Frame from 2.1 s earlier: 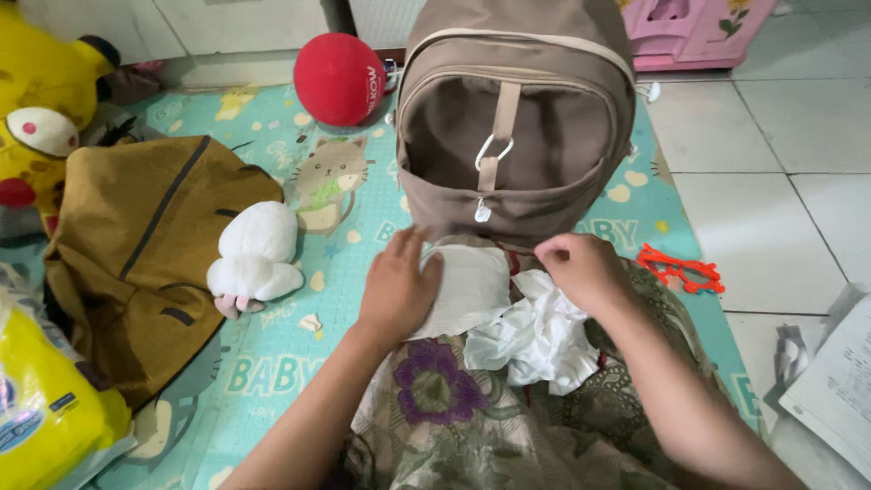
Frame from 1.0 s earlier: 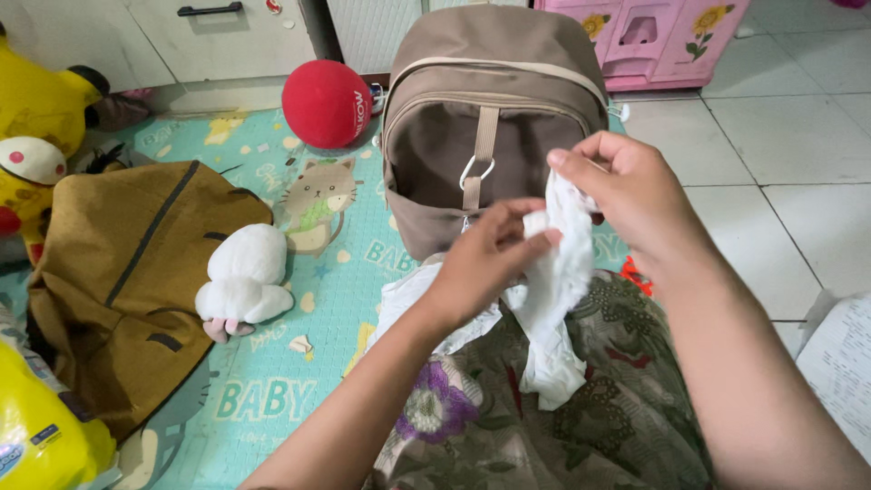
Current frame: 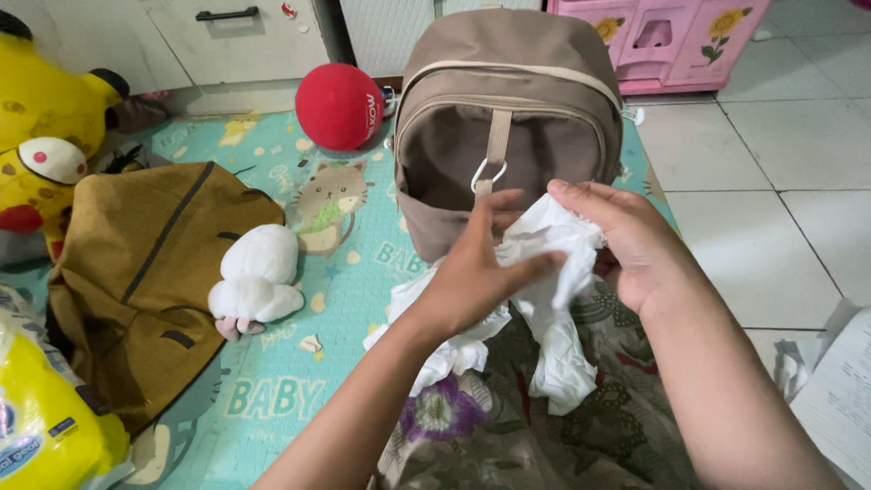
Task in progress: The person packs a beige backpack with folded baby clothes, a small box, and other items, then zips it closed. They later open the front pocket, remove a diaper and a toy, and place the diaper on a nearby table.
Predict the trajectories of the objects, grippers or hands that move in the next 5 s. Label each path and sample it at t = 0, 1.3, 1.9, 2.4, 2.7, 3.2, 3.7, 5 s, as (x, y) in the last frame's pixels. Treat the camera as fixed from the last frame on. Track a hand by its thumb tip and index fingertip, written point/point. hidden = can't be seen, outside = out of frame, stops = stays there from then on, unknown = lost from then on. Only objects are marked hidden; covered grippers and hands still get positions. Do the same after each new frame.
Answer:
white tissue sheet: (551, 245) (506, 237) (450, 287) (434, 252) (451, 280) (457, 259) (458, 269) (437, 307)
left hand: (540, 250)/(514, 208) (460, 225)/(450, 221) (401, 250)/(412, 261) (396, 219)/(420, 219) (406, 255)/(428, 265) (426, 265)/(411, 261) (414, 286)/(399, 317) (385, 288)/(388, 278)
right hand: (566, 189)/(559, 200) (525, 191)/(505, 210) (485, 245)/(486, 263) (460, 346)/(469, 317) (523, 282)/(530, 262) (501, 212)/(488, 224) (511, 236)/(508, 247) (449, 275)/(458, 275)

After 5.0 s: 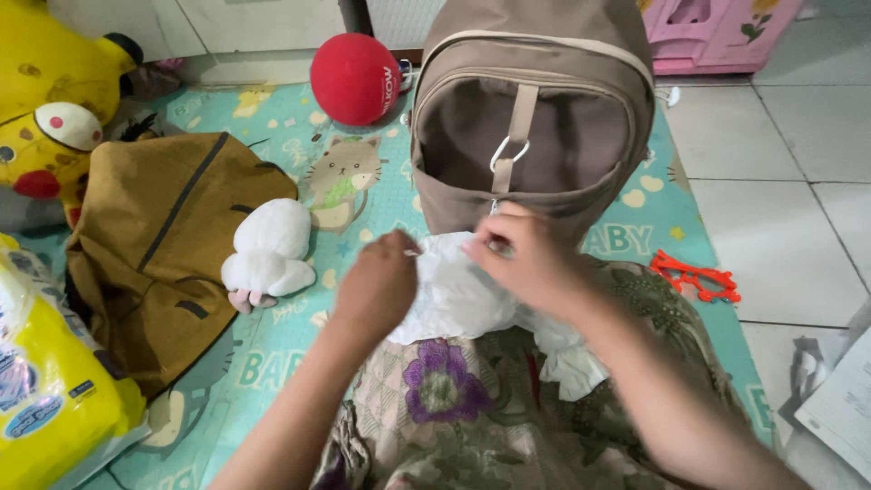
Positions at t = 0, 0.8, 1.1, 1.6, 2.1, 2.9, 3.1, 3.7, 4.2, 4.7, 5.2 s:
stack of white tissues: (453, 299) (469, 290) (476, 285) (476, 311) (476, 311) (476, 311) (476, 311) (476, 311) (476, 311) (458, 283) (496, 291)
white tissue sheet: hidden (561, 311) (583, 305) (590, 216) (558, 238) (509, 240) (489, 247) (457, 281) hidden hidden hidden
white tissue sheet: (572, 361) (572, 361) (572, 361) (572, 361) (572, 361) (572, 361) (572, 361) (572, 361) (572, 361) (572, 361) (578, 333)
left hand: (404, 261)/(407, 251) (442, 262)/(410, 253) (443, 261)/(408, 231) (592, 224)/(587, 244) (525, 205)/(554, 217) (477, 201)/(471, 208) (460, 216)/(459, 212) (426, 250)/(430, 233) (411, 272)/(388, 237) (428, 276)/(428, 258) (478, 258)/(479, 237)
right hand: (473, 250)/(481, 251) (545, 260)/(548, 248) (596, 289)/(594, 285) (633, 184)/(630, 205) (617, 199)/(598, 200) (564, 239)/(562, 240) (555, 250)/(543, 239) (486, 244)/(493, 266) (497, 236)/(505, 220) (455, 289)/(472, 247) (566, 302)/(583, 292)

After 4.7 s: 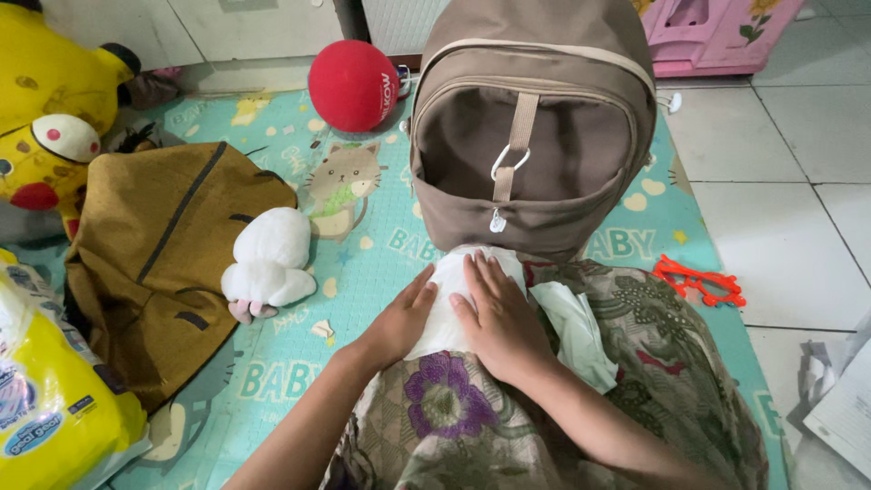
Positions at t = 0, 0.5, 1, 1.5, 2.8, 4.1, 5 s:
stack of white tissues: (460, 297) (500, 308) (467, 307) (467, 307) (467, 307) (431, 308) (456, 326)
white tissue sheet: (577, 333) (582, 347) (605, 251) (581, 242) (453, 287) (349, 215) (406, 214)
left hand: (430, 287)/(430, 268) (480, 269)/(480, 248) (556, 222)/(563, 230) (541, 213)/(559, 225) (428, 277)/(387, 275) (321, 194)/(339, 204) (338, 197)/(339, 212)
right hand: (457, 300)/(473, 257) (569, 312)/(586, 301) (627, 212)/(615, 227) (596, 234)/(583, 235) (495, 274)/(499, 278) (438, 309)/(435, 272) (579, 171)/(567, 183)

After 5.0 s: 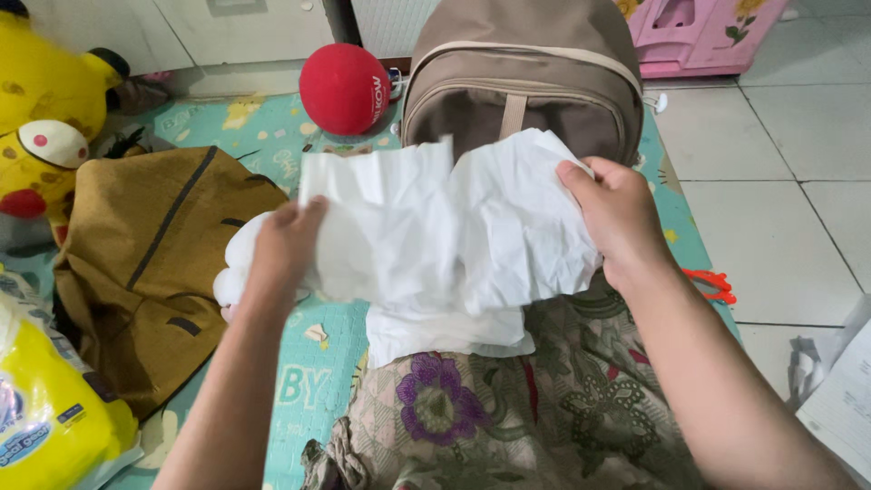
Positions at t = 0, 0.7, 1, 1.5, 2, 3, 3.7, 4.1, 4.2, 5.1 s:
stack of white tissues: (446, 331) (446, 331) (446, 331) (446, 331) (437, 320) (446, 302) (578, 158) (634, 166) (643, 175) (700, 140)
white tissue sheet: (381, 225) (288, 227) (325, 213) (475, 234) (440, 301) hidden hidden hidden hidden hidden
white tissue sheet: (524, 218) (421, 262) (446, 292) hidden hidden hidden hidden hidden hidden hidden
left hand: (322, 201)/(324, 216) (254, 190)/(265, 204) (309, 172)/(321, 188) (411, 174)/(418, 189) (403, 282)/(376, 259) (419, 274)/(420, 267) (497, 119)/(552, 115) (587, 156)/(604, 135) (603, 153)/(621, 145) (632, 135)/(629, 140)
right hand: (565, 170)/(554, 182) (472, 239)/(465, 241) (507, 250)/(519, 211) (485, 288)/(481, 282) (467, 237)/(464, 221) (483, 289)/(474, 286) (572, 102)/(560, 105) (621, 85)/(651, 66) (630, 89)/(612, 93) (770, 118)/(744, 114)

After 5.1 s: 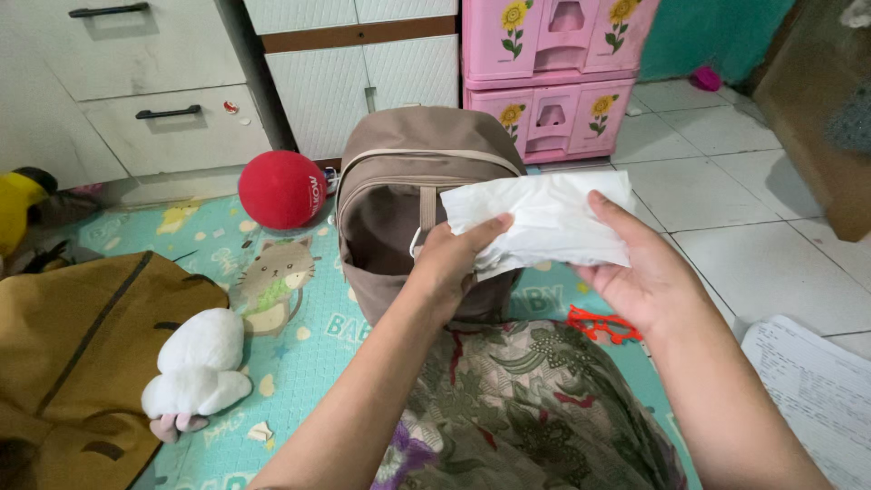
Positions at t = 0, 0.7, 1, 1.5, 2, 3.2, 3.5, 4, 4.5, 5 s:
orange toy glasses: (603, 325) (603, 325) (603, 325) (603, 325) (570, 297) (382, 250) (383, 262) (349, 230) (344, 263) hidden
stack of white tissues: (542, 222) (487, 267) (484, 247) (487, 366) stops
left hand: (506, 220)/(509, 223) (385, 234)/(336, 204) (388, 221)/(340, 208) (437, 244)/(441, 240) (445, 260)/(453, 255) (394, 241)/(411, 245) (434, 277)/(428, 280) (358, 288)/(361, 279) (350, 286)/(352, 277) (450, 257)/(447, 250)
right hand: (592, 204)/(582, 200) (507, 244)/(504, 217) (504, 232)/(515, 213) (566, 296)/(564, 303) (586, 316)/(597, 312) (477, 207)/(464, 199) (477, 216)/(467, 204) (390, 209)/(383, 201) (370, 277)/(366, 274) (527, 245)/(521, 246)

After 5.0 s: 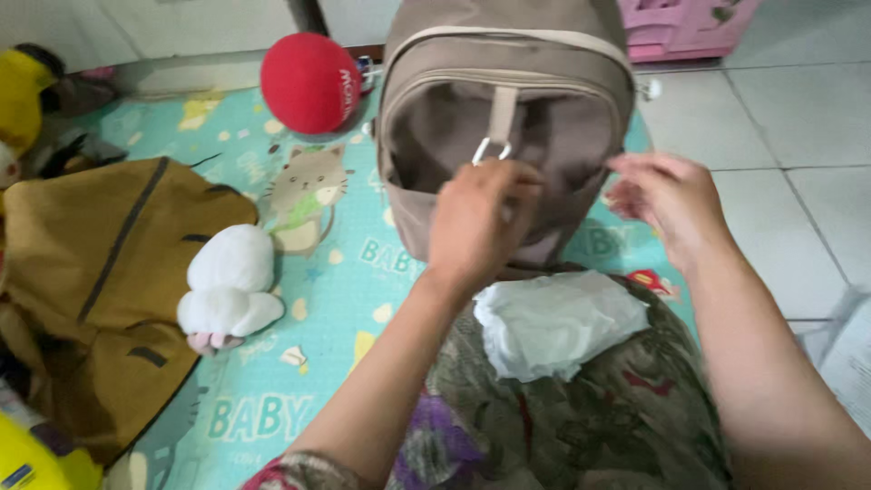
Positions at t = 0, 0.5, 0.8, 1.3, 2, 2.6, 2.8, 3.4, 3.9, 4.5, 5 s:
beige backpack: (506, 122) (506, 122) (506, 122) (506, 122) (506, 122) (513, 117) (518, 107) (533, 80) (533, 71) stops
red toy phone: (651, 283) (663, 245) (677, 151) (593, 232) (509, 182) hidden hidden hidden hidden hidden hidden
stack of white tissues: (558, 321) (558, 321) (558, 321) (558, 321) (558, 321) (558, 321) (558, 321) (558, 321) (558, 321) (582, 284) outside
left hand: (536, 190)/(532, 180) (596, 204)/(608, 197) (564, 163)/(557, 170) (564, 199)/(554, 207) (420, 172)/(428, 159) (447, 121)/(423, 105) (451, 70)/(434, 68) (464, 57)/(444, 67) (529, 248)/(494, 266) (587, 299)/(586, 265) outside
right hand: (628, 172)/(615, 172) (671, 244)/(670, 247) (711, 165)/(705, 149) (594, 206)/(600, 113) (527, 171)/(521, 166) (574, 119)/(583, 104) (588, 73)/(595, 61) (601, 60)/(620, 53) (581, 250)/(610, 229) (614, 239)/(652, 201) outside

